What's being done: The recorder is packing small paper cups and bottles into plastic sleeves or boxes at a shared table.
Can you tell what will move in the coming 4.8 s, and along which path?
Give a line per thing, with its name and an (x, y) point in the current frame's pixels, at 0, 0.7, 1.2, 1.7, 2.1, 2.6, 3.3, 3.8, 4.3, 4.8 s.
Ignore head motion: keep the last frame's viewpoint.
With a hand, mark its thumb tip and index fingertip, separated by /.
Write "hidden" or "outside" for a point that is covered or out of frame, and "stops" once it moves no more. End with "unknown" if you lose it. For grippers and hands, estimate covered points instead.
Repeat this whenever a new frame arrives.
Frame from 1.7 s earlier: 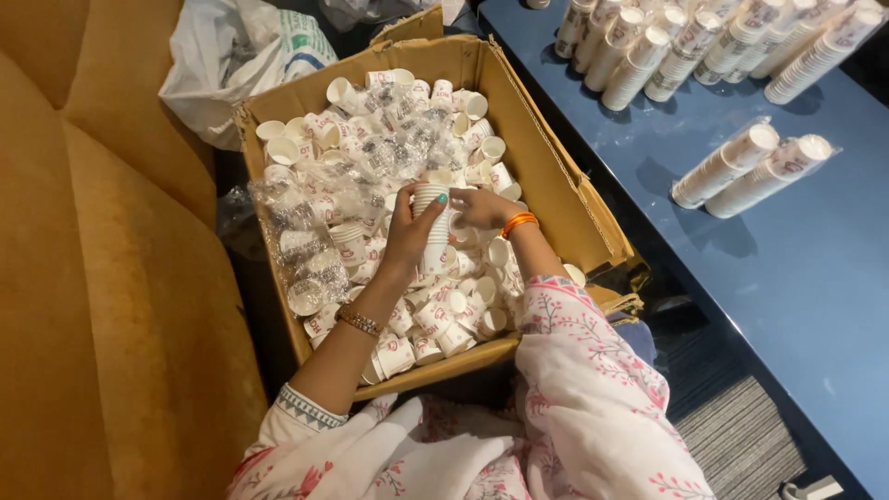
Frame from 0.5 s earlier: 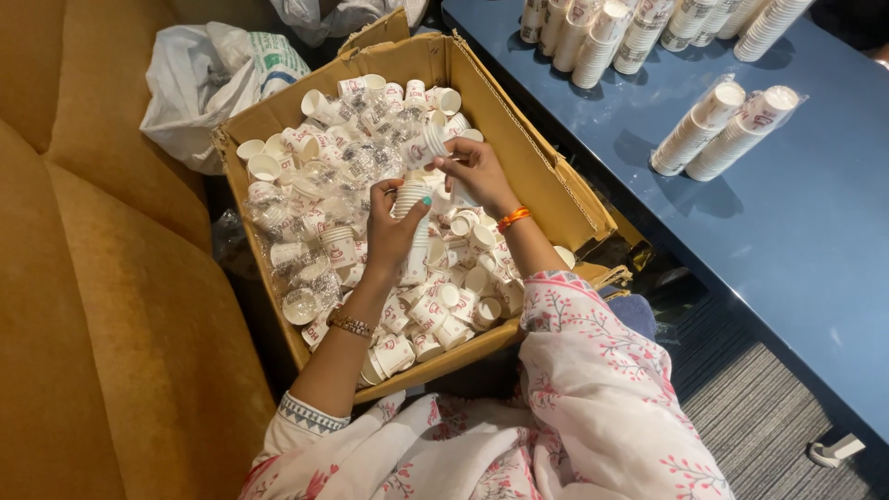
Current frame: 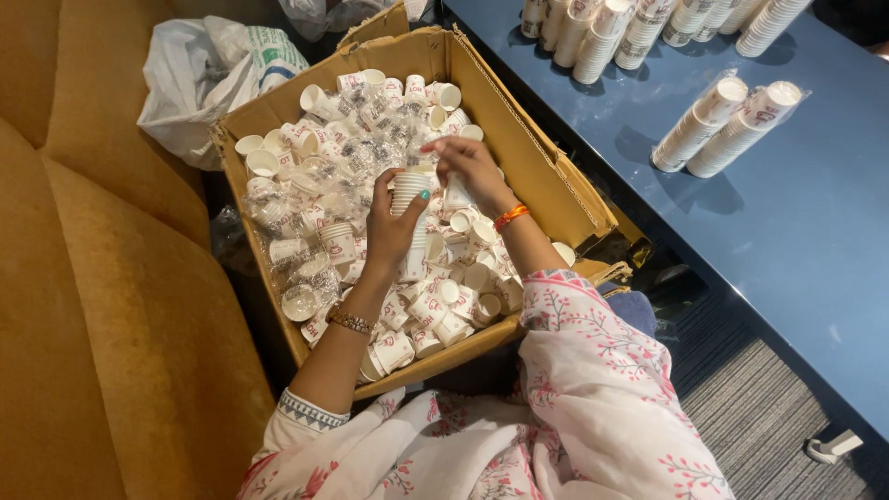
tall stack of white paper cups: (411, 222) (415, 227) (409, 219) (393, 210) (401, 219) (399, 225) (414, 244) (409, 243) (422, 256) (558, 313)
left hand: (425, 197)/(402, 173) (427, 202)/(407, 170) (425, 203)/(397, 162) (404, 196)/(367, 171) (411, 199)/(378, 161) (417, 213)/(370, 168) (428, 221)/(396, 178) (428, 223)/(393, 178) (440, 251)/(438, 184) (578, 331)/(607, 256)
right hand: (439, 144)/(423, 153) (431, 161)/(441, 141) (414, 172)/(420, 177) (446, 195)/(435, 178) (423, 186)/(424, 183) (394, 168)/(393, 179) (417, 216)/(428, 196) (424, 217)/(420, 198) (483, 209)/(462, 185) (659, 313)/(642, 277)

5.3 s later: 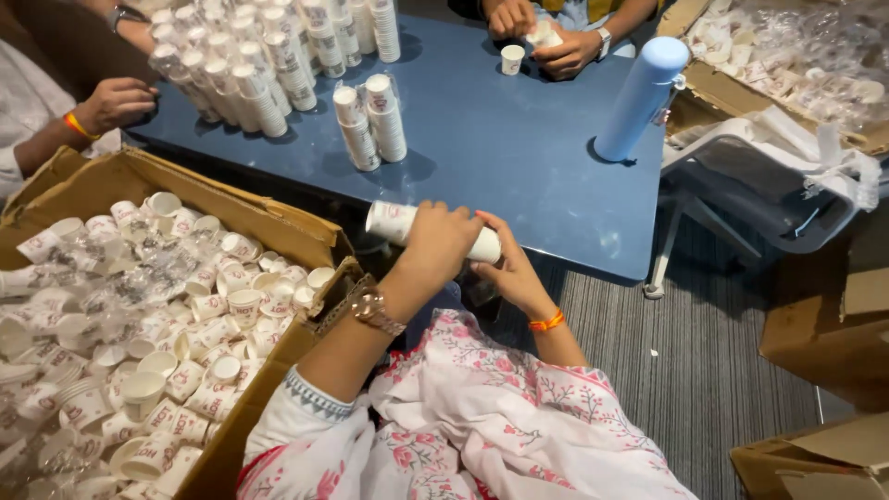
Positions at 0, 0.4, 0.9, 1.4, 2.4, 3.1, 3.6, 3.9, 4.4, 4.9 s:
tall stack of white paper cups: (433, 232) (495, 190) (503, 172) (526, 184) (478, 195) (478, 190) (459, 195) (460, 193) (463, 185) (455, 191)
left hand: (461, 259)/(473, 224) (482, 213)/(506, 202) (523, 169)/(506, 122) (540, 198)/(529, 146) (272, 259)/(204, 230) (487, 191)/(474, 148) (309, 223)/(257, 193) (438, 192)/(414, 157) (473, 187)/(474, 150) (316, 178)/(307, 139)
right hand: (473, 272)/(472, 220) (496, 226)/(508, 205) (493, 214)/(508, 190) (509, 193)/(525, 176) (465, 193)/(481, 174) (467, 197)/(476, 167) (449, 197)/(459, 173) (451, 197)/(461, 172) (461, 187)/(461, 167) (443, 193)/(457, 167)

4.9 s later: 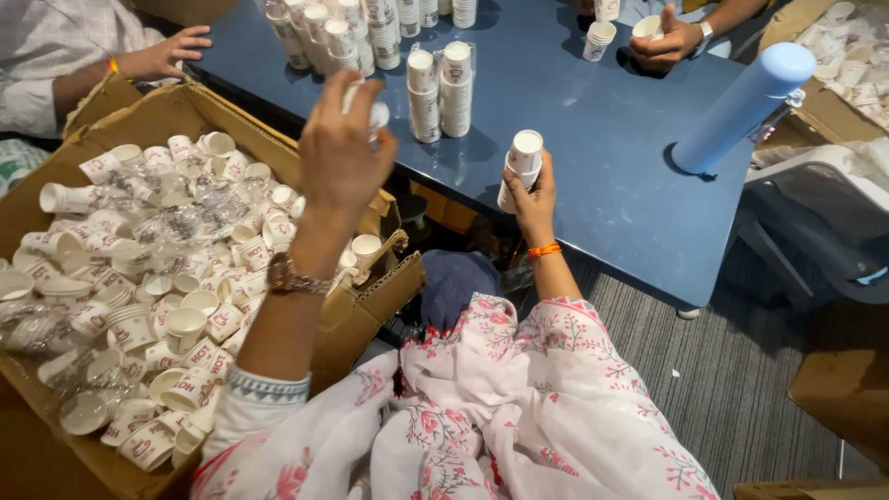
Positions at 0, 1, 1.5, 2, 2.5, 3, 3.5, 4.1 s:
tall stack of white paper cups: (520, 171) (501, 164) stops
clear printed plastic sleeve: (187, 222) (192, 221) (279, 130) (502, 229) (486, 331) (538, 321) (592, 300) (559, 114)
left hand: (381, 131)/(380, 88) (266, 246)/(252, 238) (304, 179)/(305, 162) (481, 268)/(477, 265) (520, 295)/(531, 279) (522, 264)/(516, 268) (527, 255)/(526, 270) (506, 114)/(509, 124)
right hand: (504, 171)/(525, 146) (334, 272)/(346, 275) (368, 250)/(366, 233) (546, 252)/(545, 245) (516, 295)/(514, 292) (541, 278)/(532, 279) (564, 262)/(552, 268) (553, 141)/(556, 120)

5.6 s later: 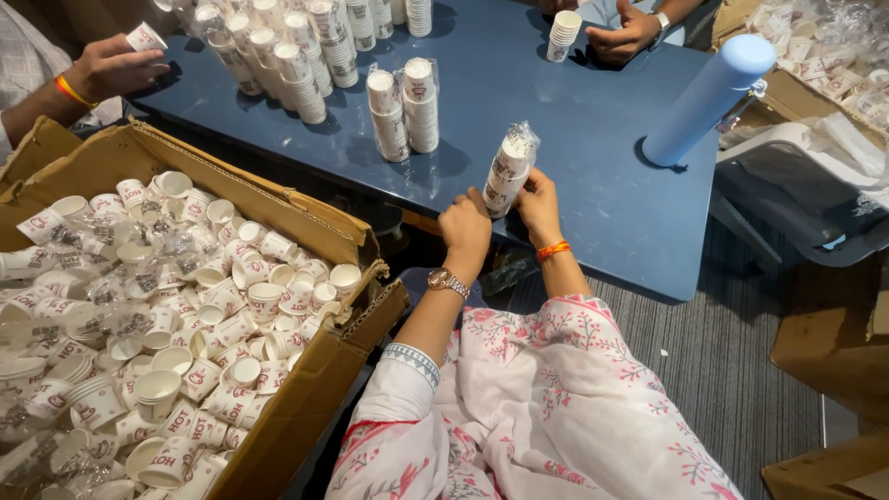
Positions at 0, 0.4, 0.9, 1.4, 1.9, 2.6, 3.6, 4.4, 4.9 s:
tall stack of white paper cups: (507, 174) (513, 191) (269, 262) (297, 341) (264, 375) (307, 336) (327, 222) (386, 144) (386, 144)
clear printed plastic sleeve: (508, 169) (519, 189) (284, 256) (304, 339) (269, 373) (310, 334) (331, 221) (388, 141) (388, 141)
left hand: (473, 199)/(468, 201) (437, 164)/(445, 180) (184, 260)/(202, 251) (219, 286)/(249, 284) (202, 284)/(228, 293) (256, 282)/(261, 294) (234, 276)/(242, 267) (209, 304)/(191, 297) (243, 335)/(223, 319)
right hand: (509, 186)/(505, 171) (495, 177)/(491, 176) (245, 245)/(222, 235) (268, 277)/(264, 278) (254, 315)/(260, 322) (262, 280)/(255, 279) (315, 237)/(316, 203) (168, 227)/(159, 206) (284, 315)/(246, 296)

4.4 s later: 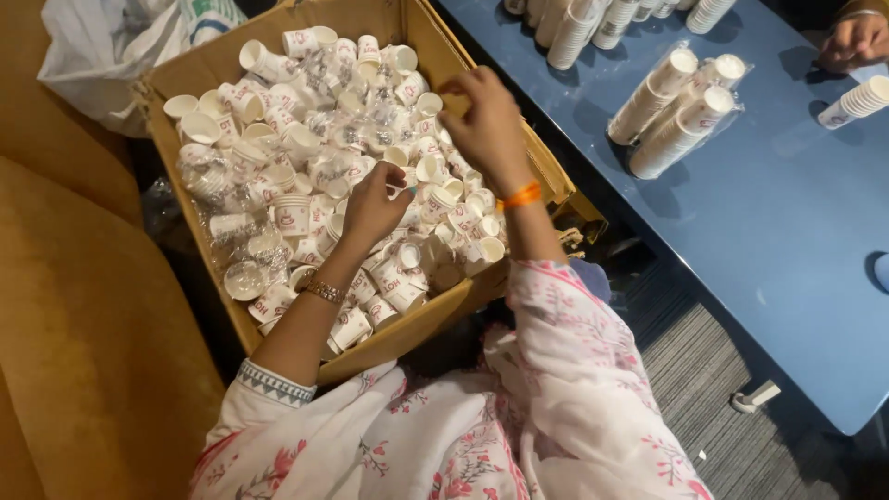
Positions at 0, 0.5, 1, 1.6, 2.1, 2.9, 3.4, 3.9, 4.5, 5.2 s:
short stack of white paper cups: hidden (404, 213) (396, 169) (386, 169) (371, 163) (383, 174) (375, 170) (373, 176) (383, 186) (354, 159)
left hand: (410, 192)/(398, 178) (409, 232)/(400, 208) (398, 189)/(386, 139) (408, 182)/(384, 149) (397, 166)/(371, 139) (408, 178)/(385, 152) (400, 172)/(378, 140) (386, 153)/(383, 149) (387, 159)/(395, 160) (329, 134)/(374, 133)
right hand: (443, 112)/(446, 90) (438, 233)/(415, 198) (389, 180)/(394, 142) (402, 146)/(393, 137) (409, 259)/(388, 228) (399, 147)/(399, 150) (415, 137)/(415, 149) (434, 150)/(425, 135) (406, 161)/(399, 148) (384, 166)/(385, 160)

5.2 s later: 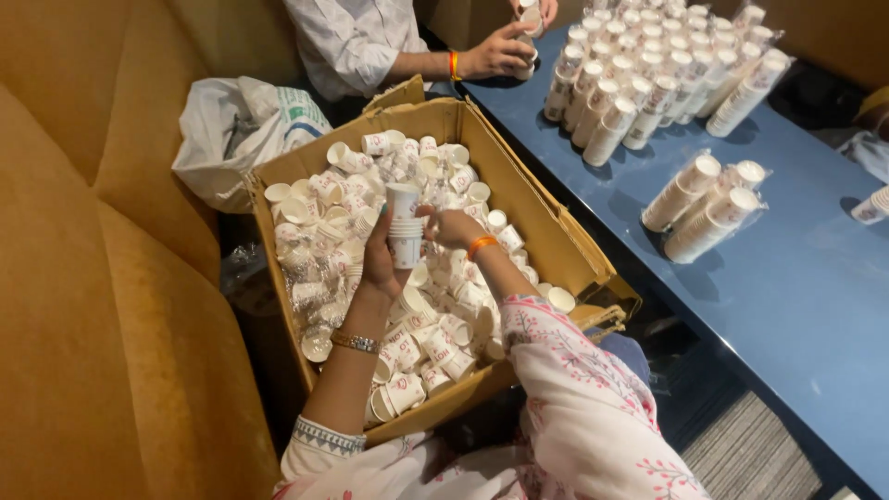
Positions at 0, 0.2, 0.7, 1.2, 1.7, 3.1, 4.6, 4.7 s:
short stack of white paper cups: (404, 229) (409, 225) (414, 234) (412, 235) (426, 240) (423, 239) (412, 247) (412, 246)
left hand: (385, 208)/(423, 207) (387, 203)/(411, 191) (411, 211)/(416, 209) (422, 221)/(411, 206) (442, 251)/(420, 225) (440, 246)/(427, 214) (433, 249)/(414, 221) (433, 250)/(414, 222)
right hand: (426, 234)/(428, 229) (442, 264)/(426, 232) (445, 197)/(447, 210) (437, 204)/(430, 218) (421, 222)/(415, 212) (451, 200)/(446, 202) (428, 302)/(424, 286) (433, 293)/(431, 284)

